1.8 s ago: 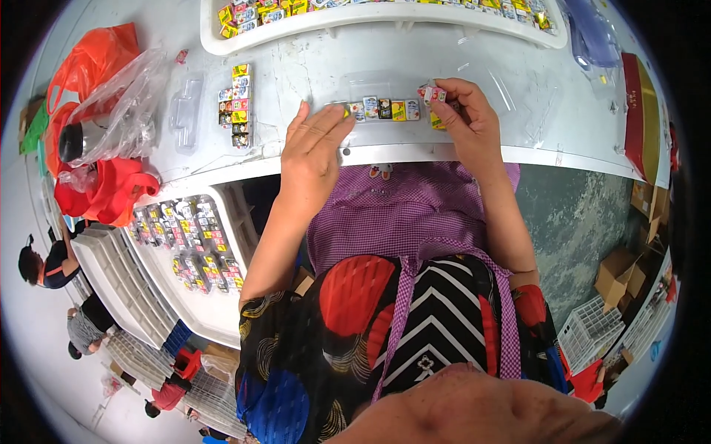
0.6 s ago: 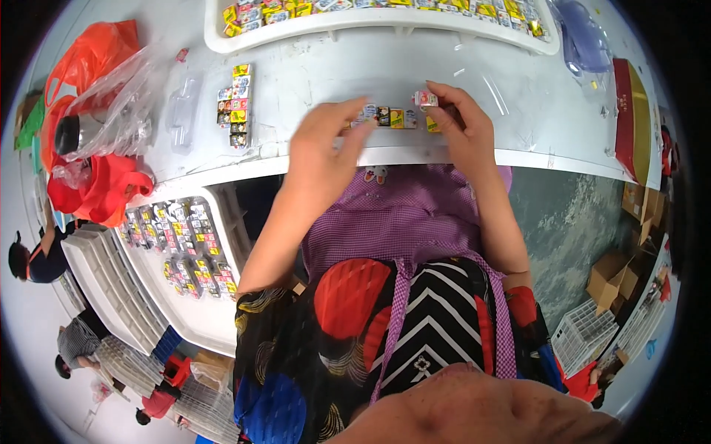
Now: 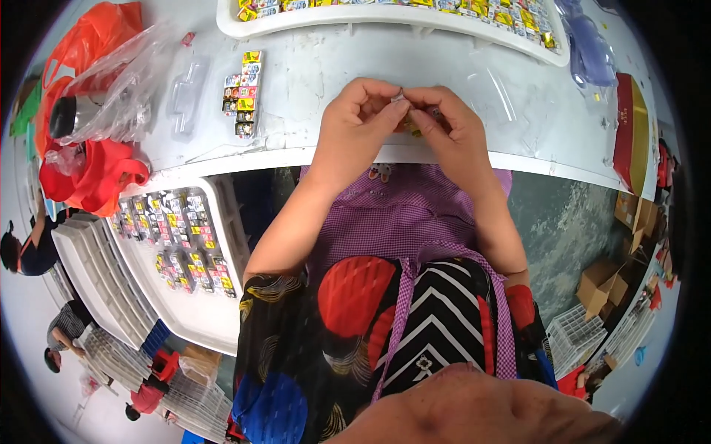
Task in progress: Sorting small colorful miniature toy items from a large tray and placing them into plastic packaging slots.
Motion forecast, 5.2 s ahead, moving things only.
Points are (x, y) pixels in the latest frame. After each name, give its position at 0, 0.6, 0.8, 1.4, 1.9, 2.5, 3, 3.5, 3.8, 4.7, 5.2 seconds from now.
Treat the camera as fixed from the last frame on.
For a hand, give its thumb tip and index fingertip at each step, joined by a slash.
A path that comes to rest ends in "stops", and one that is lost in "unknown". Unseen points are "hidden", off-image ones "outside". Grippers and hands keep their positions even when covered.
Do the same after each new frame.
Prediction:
clear blister pack with colorful miniatures: (402, 124) (402, 124) (402, 124) (402, 124) (402, 124) (402, 124) (402, 124) (402, 124) (402, 124) (390, 110) (383, 103)
pink miniature toy box: hidden (420, 82) (409, 76) (374, 89) stops
yellow miniature toy box: hidden hidden hidden hidden (409, 81) (357, 89) (317, 110) (323, 104) (318, 113) hidden hidden
black miniature toy box: hidden hidden hidden hidden hidden hidden hidden hidden (380, 83) (335, 115) (351, 104)
left hand: (395, 102)/(396, 90) (379, 102)/(395, 89) (372, 104)/(396, 91) (336, 93)/(350, 79) (331, 105)/(361, 79) (349, 86)/(353, 67) (310, 105)/(315, 88) (313, 99)/(318, 87) (313, 108)/(315, 95) (336, 120)/(334, 105) (332, 133)/(349, 106)
right hand: (416, 112)/(407, 95) (439, 89)/(421, 78) (425, 82)/(408, 70) (380, 81)/(366, 82) (413, 69)/(405, 59) (441, 51)/(420, 37) outside outside (387, 73)/(383, 64) (351, 111)/(351, 106) (369, 146)/(353, 115)

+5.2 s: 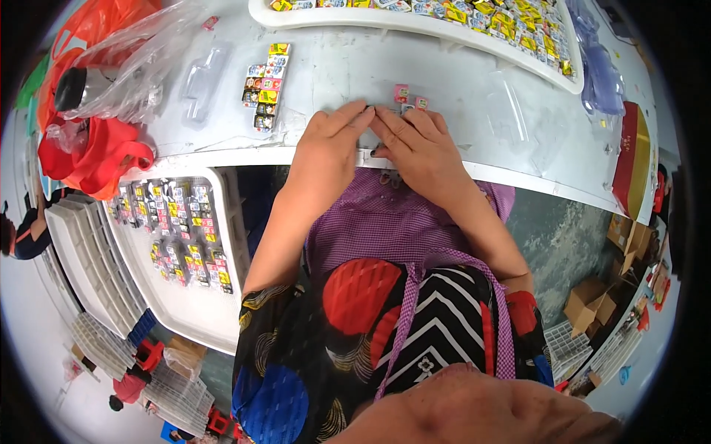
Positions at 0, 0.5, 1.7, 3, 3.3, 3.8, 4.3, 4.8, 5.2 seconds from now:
yellow miniature toy box: hidden hidden hidden hidden hidden (347, 109) (370, 99) (394, 90) (440, 109)
pink miniature toy box: hidden hidden hidden hidden hidden (472, 129) (455, 114) (436, 98) hidden
left hand: (348, 136)/(369, 111) (337, 152)/(363, 117) (368, 131)/(401, 102) (378, 143)/(409, 123) (371, 139)/(409, 115) (375, 111)/(379, 86) (385, 88)/(392, 75) (391, 100)/(409, 39) (389, 94)/(406, 80)
right hand: (383, 153)/(371, 120) (388, 161)/(376, 121) (433, 141)/(435, 119) (426, 142)/(424, 121) (425, 156)/(427, 128) (462, 136)/(470, 100) (452, 127)/(449, 105) (409, 98)/(408, 81) (449, 113)/(445, 92)

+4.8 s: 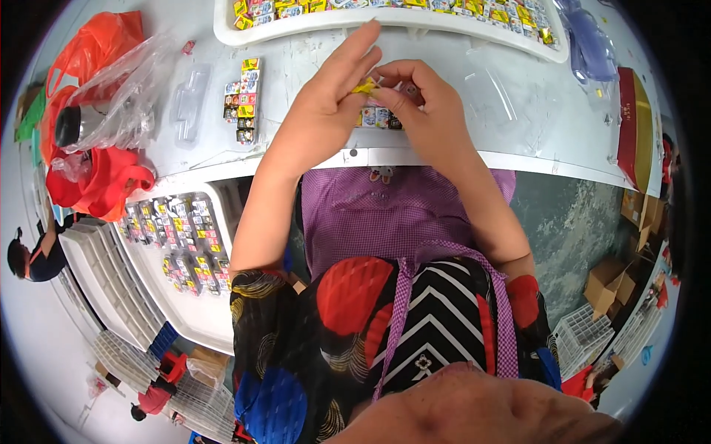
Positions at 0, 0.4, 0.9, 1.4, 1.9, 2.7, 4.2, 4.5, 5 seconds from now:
clear blister pack with colorful miniatures: (382, 117) (382, 117) (382, 117) (382, 117) (382, 117) (382, 114) (240, 101) (244, 95) (244, 95)
yellow miniature toy box: (364, 87) (418, 99) (404, 120) (406, 118) (386, 88) (382, 96) hidden hidden hidden
empty clear blister pack: (494, 95) (494, 95) (494, 95) (494, 95) (494, 95) (494, 95) hidden hidden (404, 70)
left hand: (363, 98)/(370, 33) (364, 92)/(379, 75) (368, 100)/(375, 95) (373, 96)/(376, 88) (360, 92)/(370, 83) (354, 102)/(362, 90) (210, 112)/(205, 113) (275, 105)/(262, 89) (400, 111)/(383, 84)
right hand: (382, 93)/(379, 76) (428, 102)/(421, 81) (417, 122)/(405, 107) (417, 123)/(406, 107) (398, 86)/(390, 72) (404, 92)/(396, 77) (498, 102)/(510, 87) (466, 94)/(475, 93) (400, 138)/(398, 121)

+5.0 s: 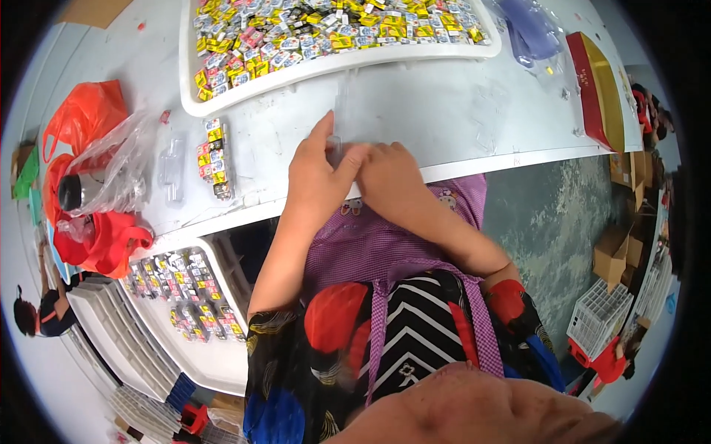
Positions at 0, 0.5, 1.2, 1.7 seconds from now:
empty clear blister pack: (347, 109) (379, 113) hidden hidden
left hand: (352, 147)/(334, 125) (344, 140)/(329, 100) (330, 23)/(317, 13) (312, 13)/(310, 6)
right hand: (359, 171)/(355, 155) (439, 100)/(428, 88) (401, 12)/(395, 1) (428, 5)/outside

